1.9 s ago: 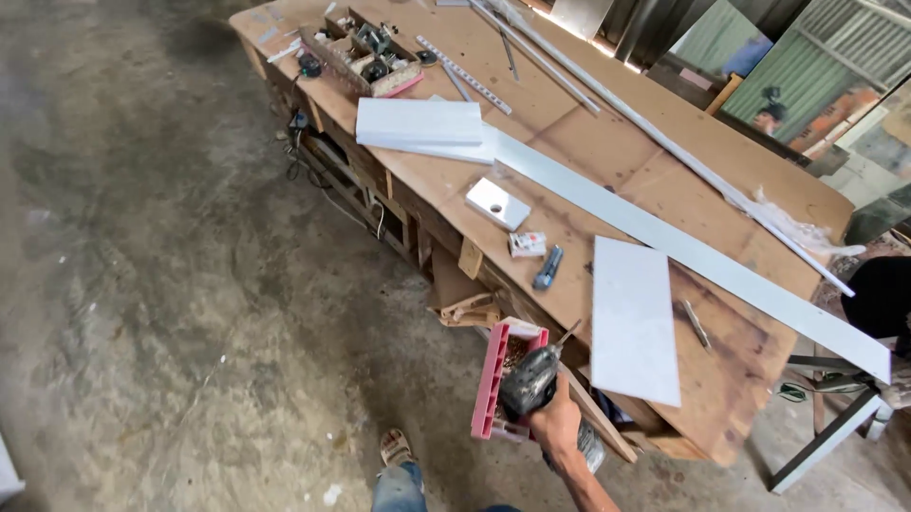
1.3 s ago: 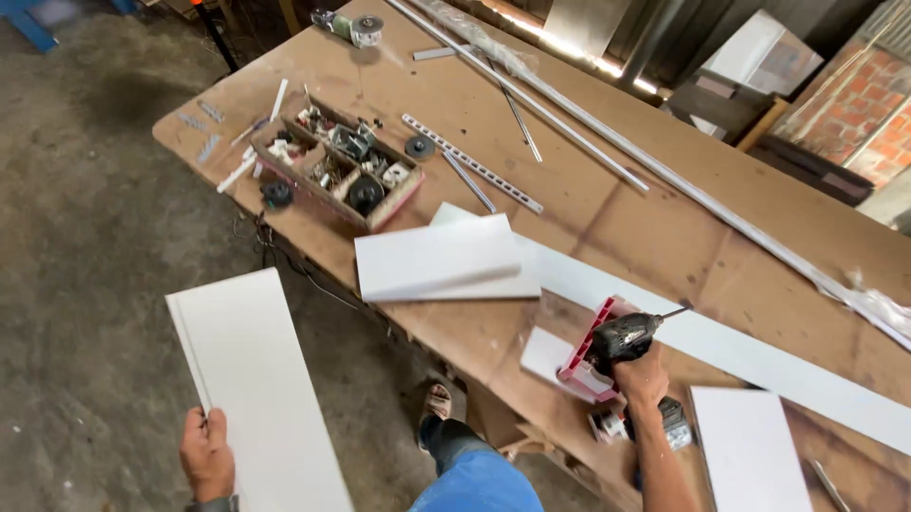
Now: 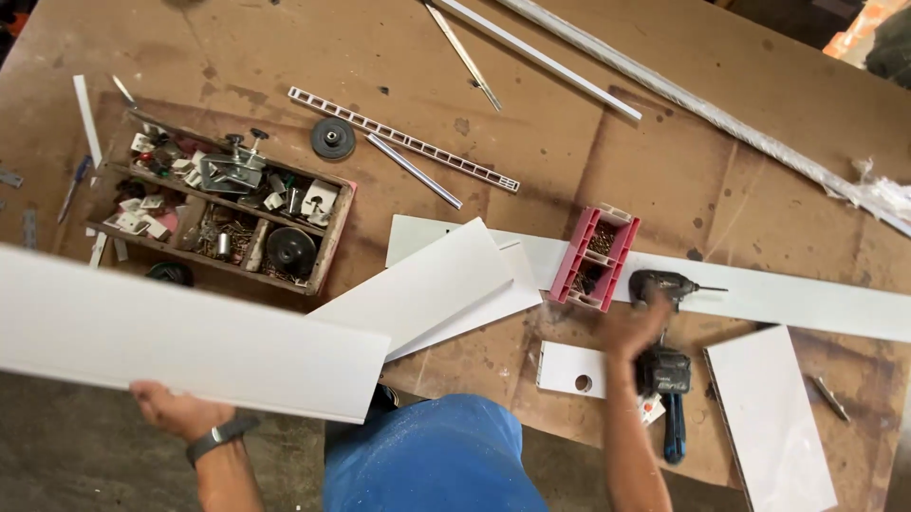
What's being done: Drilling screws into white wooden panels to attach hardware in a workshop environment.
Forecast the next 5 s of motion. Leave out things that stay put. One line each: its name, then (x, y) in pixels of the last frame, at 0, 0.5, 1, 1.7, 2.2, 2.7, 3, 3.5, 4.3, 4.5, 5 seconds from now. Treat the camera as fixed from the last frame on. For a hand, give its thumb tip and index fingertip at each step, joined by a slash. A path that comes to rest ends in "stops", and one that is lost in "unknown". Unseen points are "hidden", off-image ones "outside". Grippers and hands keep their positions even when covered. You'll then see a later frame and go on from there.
pink plastic screw box: (594, 257) (594, 257) (594, 257) (594, 257) (594, 257) (594, 257) (606, 272) (604, 269) (624, 275) stops
long white grooved panel: (185, 338) (300, 334) (351, 329) (327, 361) (327, 457) (423, 399) (436, 400) (426, 390) (414, 390) (394, 410) (429, 411)
white rectangular panel: (413, 292) (421, 301) (458, 305) (472, 309) (471, 304) (459, 296) stops
small black hardware fitting: hidden hidden hidden hidden hidden hidden hidden (611, 282) (549, 338) (500, 359) (568, 434)
left hand: (140, 377)/(151, 350) (265, 356)/(281, 338) (313, 328)/(322, 314) (304, 306)/(303, 309) (360, 396)/(355, 390) (454, 357)/(438, 354) (419, 383)/(404, 359) (338, 390)/(308, 388) (294, 400)/(283, 373) (284, 379)/(282, 371) (296, 401)/(297, 382)
right hand: (618, 296)/(641, 286) (483, 294)/(508, 290) (535, 299)/(558, 295) (551, 325)/(582, 320) (532, 321)/(555, 324) (575, 288)/(594, 277) (610, 296)/(619, 296) (607, 289)/(615, 282) (556, 347)/(555, 332) (509, 361)/(499, 354) (575, 426)/(573, 431)

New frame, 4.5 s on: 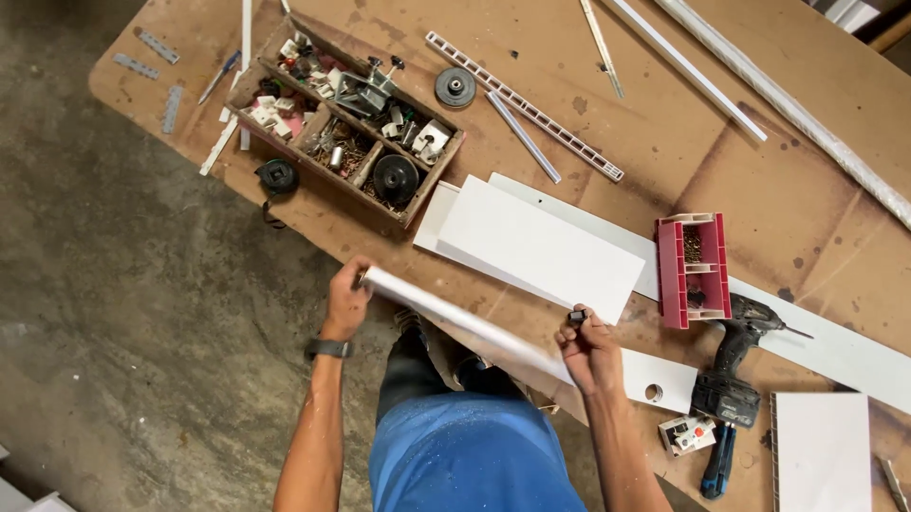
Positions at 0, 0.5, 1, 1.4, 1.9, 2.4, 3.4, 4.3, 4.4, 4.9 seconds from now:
pink plastic screw box: (693, 267) (693, 267) (693, 267) (693, 267) (693, 267) (693, 267) (693, 267) (719, 289) (728, 295) (391, 290)
long white grooved panel: (473, 333) (476, 359) (501, 323) (508, 301) (512, 307) (516, 293) (505, 299) (529, 315) stops
small black hardware fitting: (576, 316) (595, 419) (597, 362) (601, 315) (607, 297) (609, 321) (442, 272) stops
wooden compartment tray of hardware: (346, 125) (346, 125) (346, 125) (346, 125) (346, 125) (364, 139) (363, 119) stops
left hand: (376, 280)/(377, 271) (364, 311)/(370, 295) (411, 306)/(404, 271) (427, 309)/(403, 276) (432, 299)/(410, 276) (430, 261)/(418, 236) (412, 286)/(409, 248) (412, 299)/(395, 261) (399, 294)/(380, 263) (355, 297)/(351, 282)
right hand: (587, 319)/(579, 310) (607, 412)/(602, 417) (607, 367)/(606, 360) (617, 320)/(630, 317) (617, 299)/(619, 297) (617, 318)/(614, 315) (464, 252)/(481, 243) (716, 329)/(708, 331) (724, 338)/(721, 335) (449, 290)/(459, 257)

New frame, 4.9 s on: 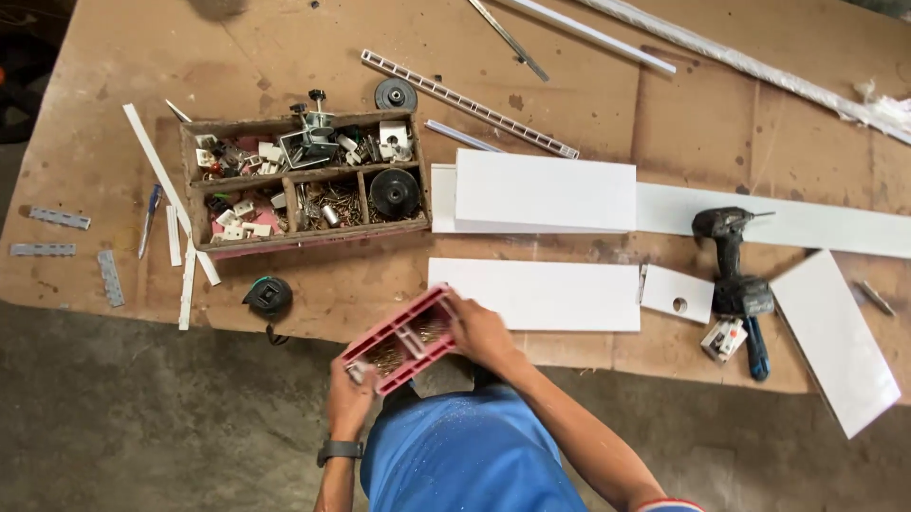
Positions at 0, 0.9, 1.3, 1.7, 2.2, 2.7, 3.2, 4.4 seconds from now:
black cordless drill: (729, 253) (729, 253) (729, 253) (729, 253) (734, 265) (791, 344) (516, 423) (556, 417)
pink plastic screw box: (403, 341) (324, 297) (320, 305) stops
small black hardware fitting: (437, 301) (437, 301) (437, 301) (437, 301) (437, 301) (437, 301) (437, 301) (438, 282)
left hand: (371, 363)/(357, 349) (283, 321)/(283, 308) (297, 334)/(297, 331) (281, 331)/(279, 325) (339, 364)/(335, 357) (414, 330)/(420, 326) (424, 309)/(438, 315) (454, 286)/(428, 281)
right hand: (456, 318)/(452, 284) (644, 369)/(655, 357) (742, 368)/(783, 364) (729, 349)/(783, 337) (701, 267)/(749, 261) (747, 338)/(759, 321) (489, 428)/(513, 375) (541, 429)/(580, 379)

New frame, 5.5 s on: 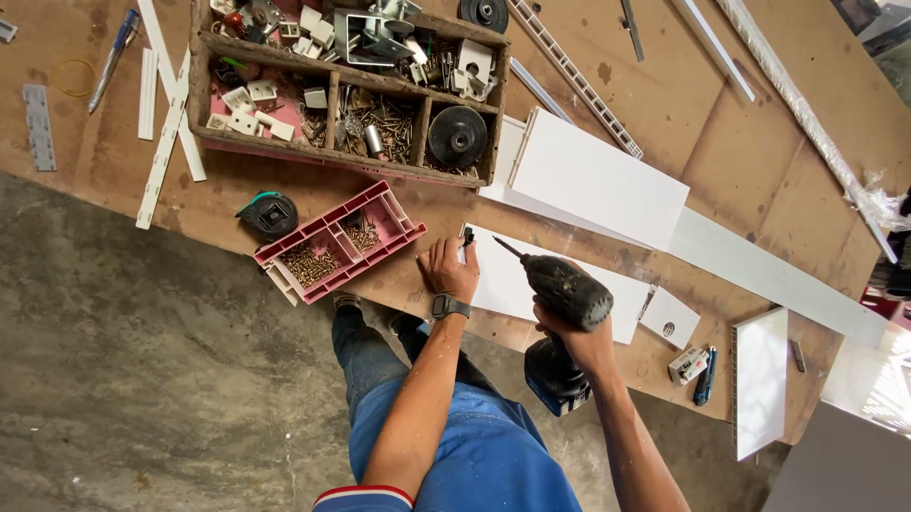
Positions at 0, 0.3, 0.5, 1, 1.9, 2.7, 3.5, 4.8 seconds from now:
black cordless drill: (567, 306) (553, 277) (547, 272) (542, 271) (540, 269) (532, 263) (523, 259) (515, 248)
right hand: (537, 310)/(559, 264) (527, 283)/(532, 270) (522, 280)/(527, 267) (518, 281)/(522, 268) (524, 283)/(523, 267) (526, 280)/(524, 266) (526, 280)/(518, 223) (521, 271)/(515, 222)

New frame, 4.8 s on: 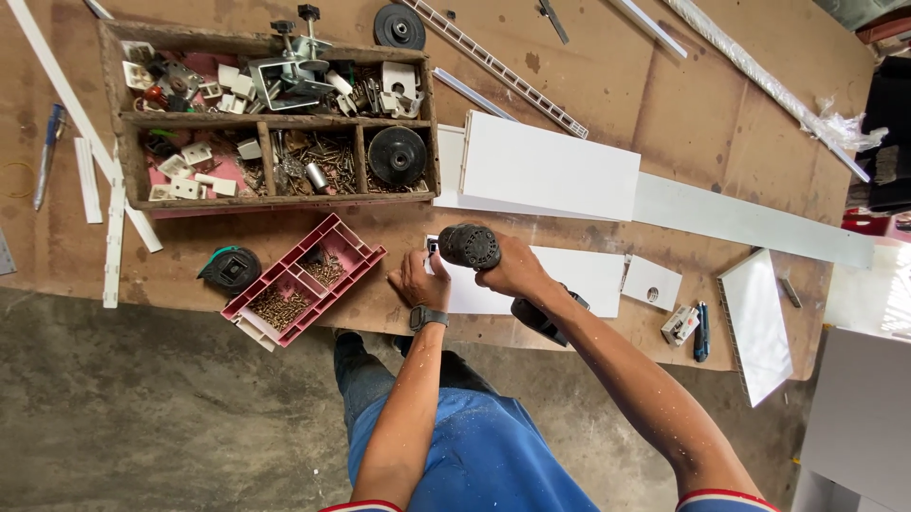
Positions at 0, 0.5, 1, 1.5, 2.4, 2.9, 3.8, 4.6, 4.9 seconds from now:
black cordless drill: (478, 255) (482, 249) (550, 302) (526, 375) (509, 403) (508, 418) (509, 356) (491, 283) (483, 266)
left hand: (435, 247)/(429, 255) (438, 245)/(430, 252) (432, 291)/(413, 274) (290, 305)/(289, 288) (282, 303)/(283, 297) (414, 309)/(423, 314) (439, 277)/(446, 277) (431, 253)/(435, 257) (441, 232)/(432, 235)
right hand: (484, 278)/(471, 231) (485, 274)/(480, 248) (521, 323)/(540, 264) (497, 390)/(529, 334) (482, 414)/(513, 357) (480, 426)/(505, 367) (485, 369)/(504, 317) (482, 298)/(484, 291) (481, 285)/(485, 269)

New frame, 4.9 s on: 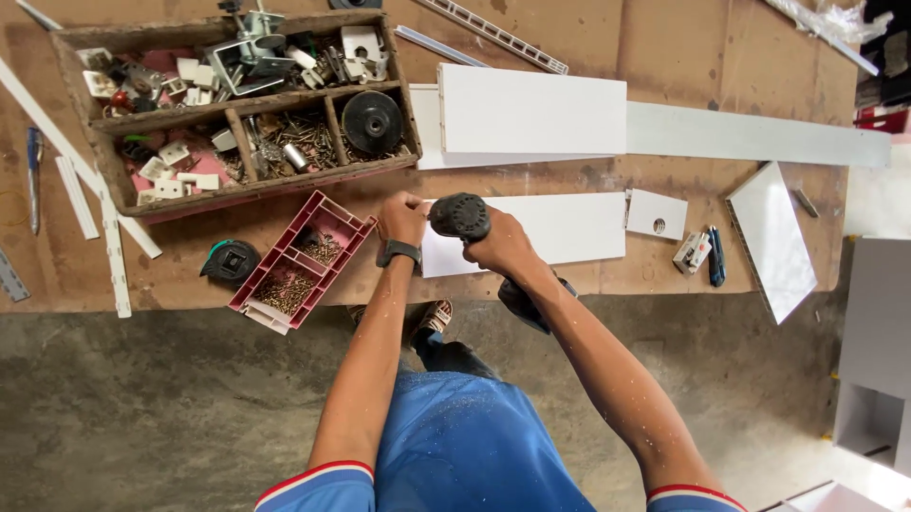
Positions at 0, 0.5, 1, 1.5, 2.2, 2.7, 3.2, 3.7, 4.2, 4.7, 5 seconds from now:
black cordless drill: (470, 228) (466, 224) (470, 227) (463, 250) (526, 349) (536, 406) (574, 421) (596, 416) (558, 400) (527, 402) (541, 410)
left hand: (428, 204)/(419, 208) (417, 206)/(415, 212) (425, 202)/(417, 210) (407, 197)/(403, 213) (251, 293)/(255, 290) (305, 314)/(301, 311) (451, 312)/(455, 309) (490, 321)/(492, 319) (459, 315)/(467, 315) (364, 304)/(365, 295) (265, 275)/(264, 268)
right hand: (471, 248)/(473, 231) (476, 244)/(462, 204) (478, 248)/(464, 206) (480, 267)/(447, 203) (502, 367)/(530, 311) (519, 411)/(540, 362) (556, 425)/(577, 376) (572, 421)/(593, 378) (530, 405)/(550, 357) (497, 407)/(532, 361) (509, 412)/(552, 371)

